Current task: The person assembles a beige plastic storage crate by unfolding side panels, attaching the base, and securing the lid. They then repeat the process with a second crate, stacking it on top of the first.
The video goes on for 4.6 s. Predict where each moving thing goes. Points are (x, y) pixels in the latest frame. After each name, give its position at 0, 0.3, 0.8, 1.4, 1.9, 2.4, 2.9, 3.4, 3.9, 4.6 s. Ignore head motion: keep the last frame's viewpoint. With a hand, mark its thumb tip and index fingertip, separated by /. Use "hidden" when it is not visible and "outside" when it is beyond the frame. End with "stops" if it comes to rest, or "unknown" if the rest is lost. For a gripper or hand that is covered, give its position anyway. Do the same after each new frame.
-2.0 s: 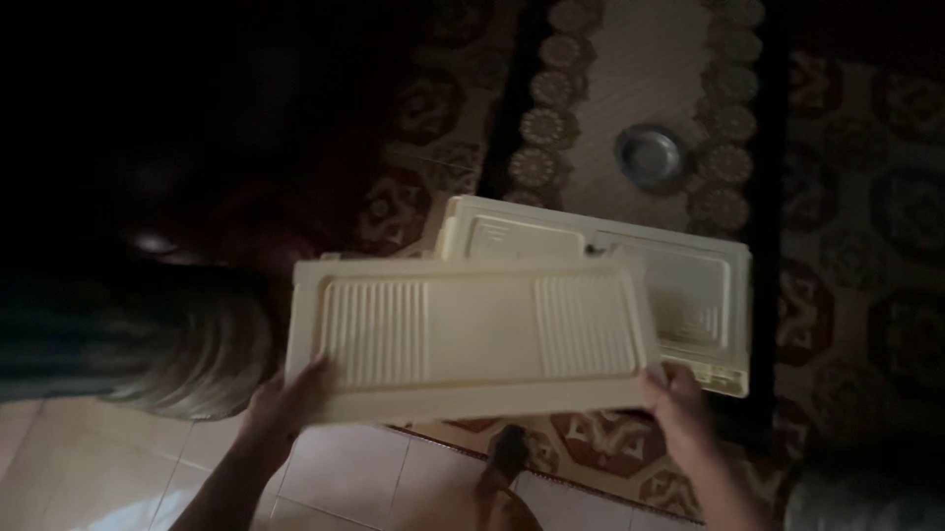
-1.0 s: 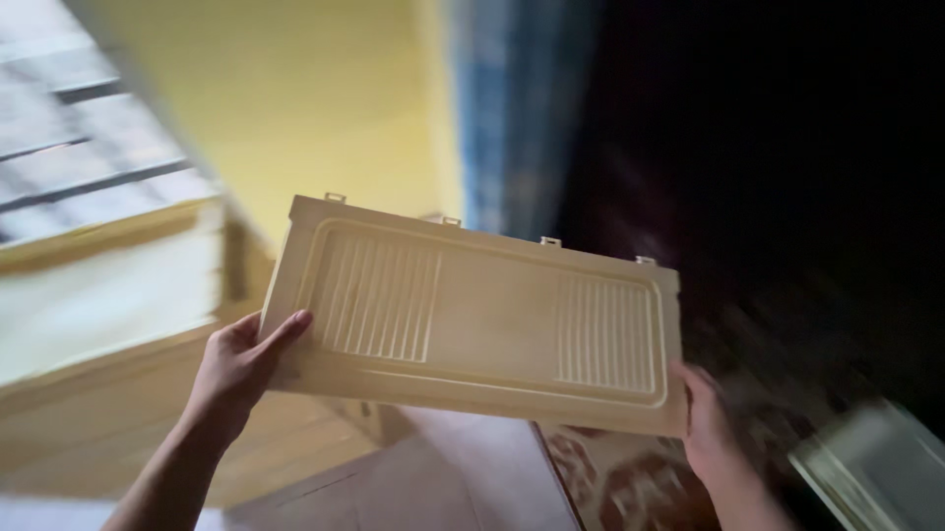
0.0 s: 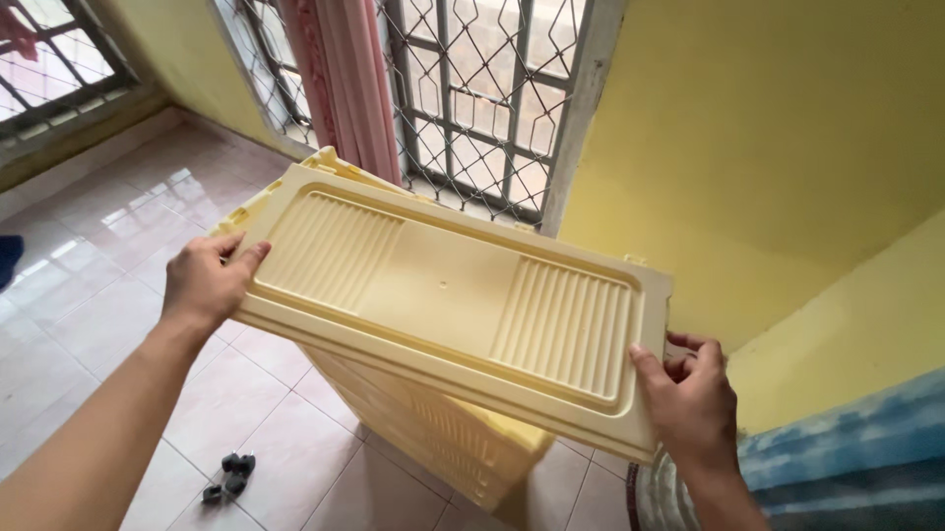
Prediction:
beige ribbed plastic panel: (446, 295) (437, 278) (424, 263) (425, 270) (423, 267) (427, 268) (431, 254) (429, 251) (485, 397) (367, 210)
left hand: (266, 249)/(247, 238) (291, 229)/(278, 219) (297, 207)/(288, 194) (297, 214)/(293, 206) (293, 214)/(296, 191) (286, 202)/(281, 185) (286, 184)/(281, 171) (253, 185)/(236, 164) (298, 305)/(328, 241) (353, 222)/(380, 210)
right hand: (638, 348)/(671, 343) (607, 342)/(639, 339) (583, 331)/(615, 329) (584, 346)/(620, 340) (586, 344)/(617, 337) (601, 359)/(635, 358) (599, 332)/(627, 333) (616, 323)/(646, 319) (692, 269)/(723, 211) (575, 357)/(599, 345)

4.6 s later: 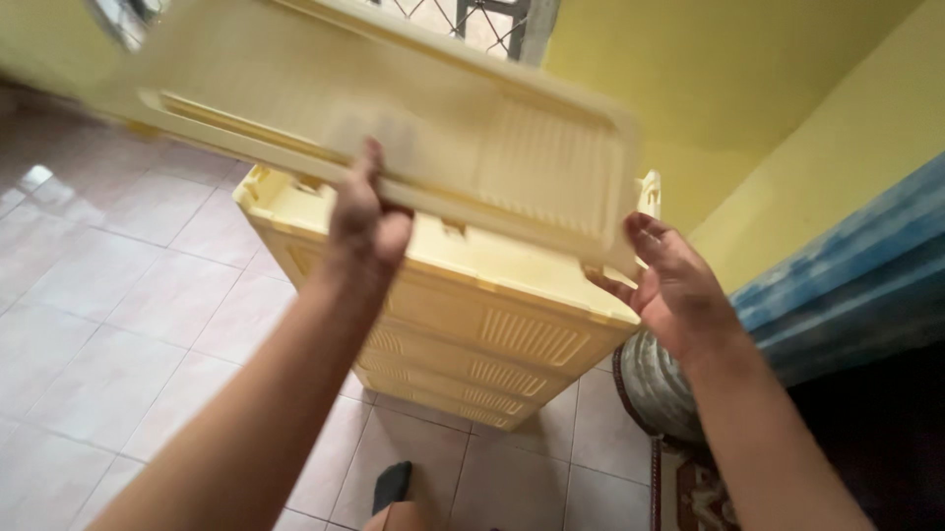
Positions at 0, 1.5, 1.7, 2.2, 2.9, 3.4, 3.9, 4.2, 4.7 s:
beige ribbed plastic panel: (376, 118) (441, 178) (443, 180) (430, 177) (432, 176) (427, 172) (419, 175) stops
left hand: (367, 131)/(389, 118) (260, 178)/(213, 140) (263, 177)/(246, 156) (264, 199)/(253, 174) (278, 206)/(250, 183) (310, 210)/(213, 171) (235, 191)/(234, 163) (240, 190)/(239, 163) (248, 190)/(244, 162)
right hand: (641, 223)/(637, 220) (618, 250)/(639, 243) (624, 256)/(627, 247) (450, 280)/(463, 246) (454, 267)/(461, 254) (399, 235)/(425, 218) (271, 201)/(314, 166) (268, 201)/(298, 184) (264, 200)/(295, 186)

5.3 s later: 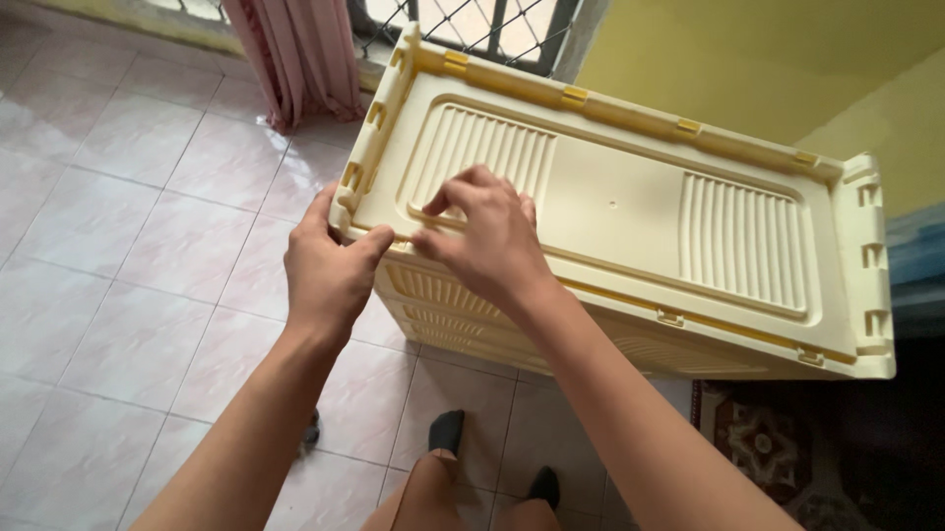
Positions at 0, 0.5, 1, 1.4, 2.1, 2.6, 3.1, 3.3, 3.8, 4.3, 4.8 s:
beige ribbed plastic panel: (611, 208) (610, 202) (615, 204) (621, 203) (617, 202) (619, 202) (619, 199) (619, 201) (625, 205) (627, 200) (648, 187)
left hand: (386, 228)/(360, 179) (506, 270)/(473, 148) (524, 280)/(482, 168) (529, 280)/(486, 166) (651, 303)/(601, 203) (652, 305)/(601, 206) (651, 300)/(602, 201) (649, 301)/(602, 202) (656, 330)/(639, 222) (648, 314)/(653, 229) (638, 318)/(641, 227)
right hand: (417, 243)/(436, 219) (549, 278)/(572, 234) (543, 280)/(566, 229) (575, 287)/(600, 241) (675, 309)/(711, 265) (686, 310)/(721, 270) (807, 342)/(853, 291) (810, 344)/(850, 293) (805, 339)/(863, 295) (798, 326)/(846, 295) (805, 358)/(847, 339)

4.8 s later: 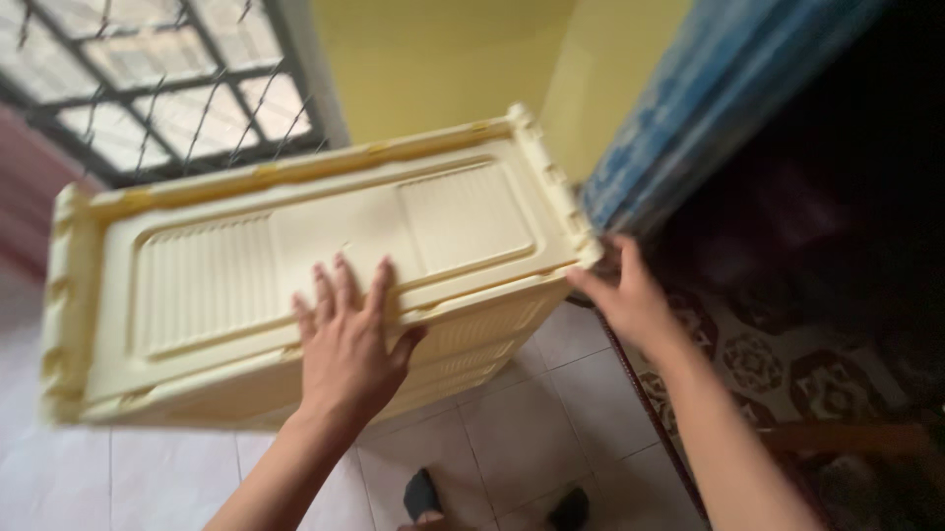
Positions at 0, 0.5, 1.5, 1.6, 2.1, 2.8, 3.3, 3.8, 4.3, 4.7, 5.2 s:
left hand: (426, 328)/(383, 253) (685, 341)/(692, 258) outside outside (873, 384)/(858, 348) (840, 364)/(821, 340) (778, 353)/(752, 353) (799, 224)/(755, 226) (582, 157)/(518, 154) unknown
right hand: (578, 279)/(605, 244) (791, 412)/(789, 404) outside outside outside outside outside outside outside outside outside

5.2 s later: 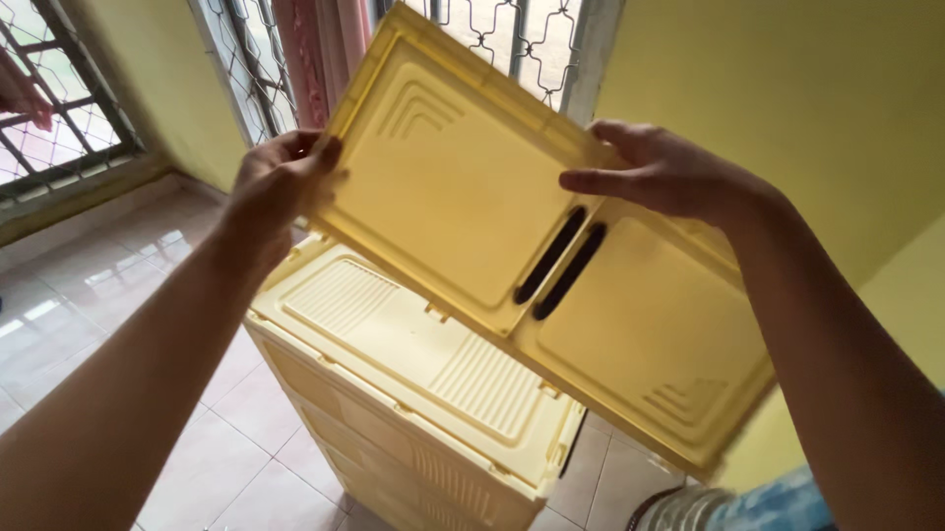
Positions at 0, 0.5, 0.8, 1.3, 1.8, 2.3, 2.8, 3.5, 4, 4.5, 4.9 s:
beige double-door panel with brown handles: (549, 258) (643, 38) (542, 152) (371, 197) (406, 203) (419, 189) (435, 226) (440, 226) (440, 212) (438, 232) (439, 233)
left hand: (331, 139)/(335, 146) (392, 132)/(411, 164) (353, 139)/(386, 164) (319, 209)/(331, 218) (322, 220)/(320, 221) (333, 240)/(333, 224) (458, 244)/(460, 239) (458, 255)/(458, 243) (452, 253)/(461, 233) (453, 256)/(454, 238) (455, 250)/(453, 243)
right hand: (582, 179)/(599, 137) (717, 35)/(715, 41) (591, 221)/(594, 215) (573, 353)/(596, 368) (618, 402)/(640, 431) (599, 411)/(618, 434) (609, 306)/(622, 309) (592, 326)/(616, 324) (584, 315)/(607, 311) (599, 314)/(615, 335) (600, 320)/(613, 336)

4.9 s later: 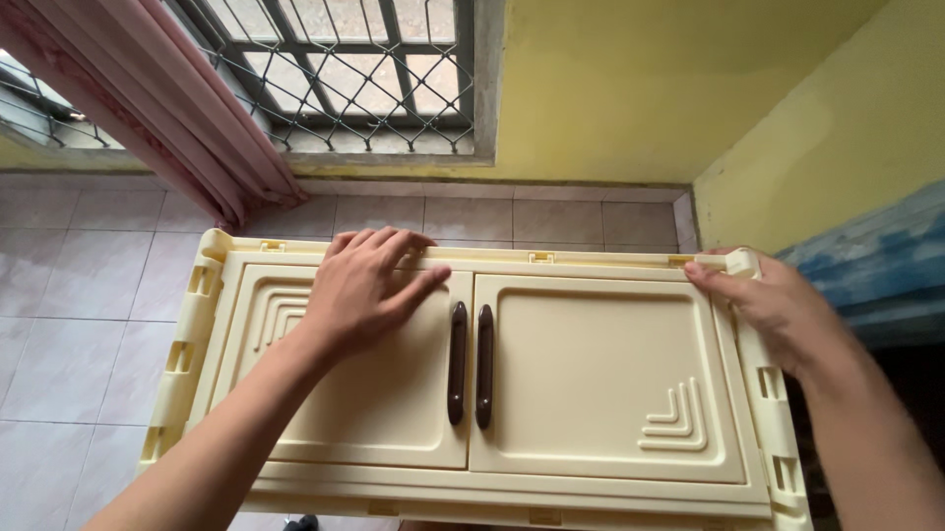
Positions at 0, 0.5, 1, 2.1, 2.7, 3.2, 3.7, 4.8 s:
left hand: (445, 279)/(422, 249) (446, 278)/(418, 257) (443, 281)/(408, 270) (373, 277)/(350, 277) (269, 249)/(267, 221) (261, 254)/(273, 258) (268, 250)/(274, 258) (656, 300)/(655, 248)
right hand: (692, 274)/(697, 274) (544, 276)/(571, 279) (546, 275)/(571, 283) (414, 282)/(446, 282) (403, 276)/(422, 270) (277, 258)/(320, 263) (287, 255)/(333, 264) (912, 442)/(944, 394)

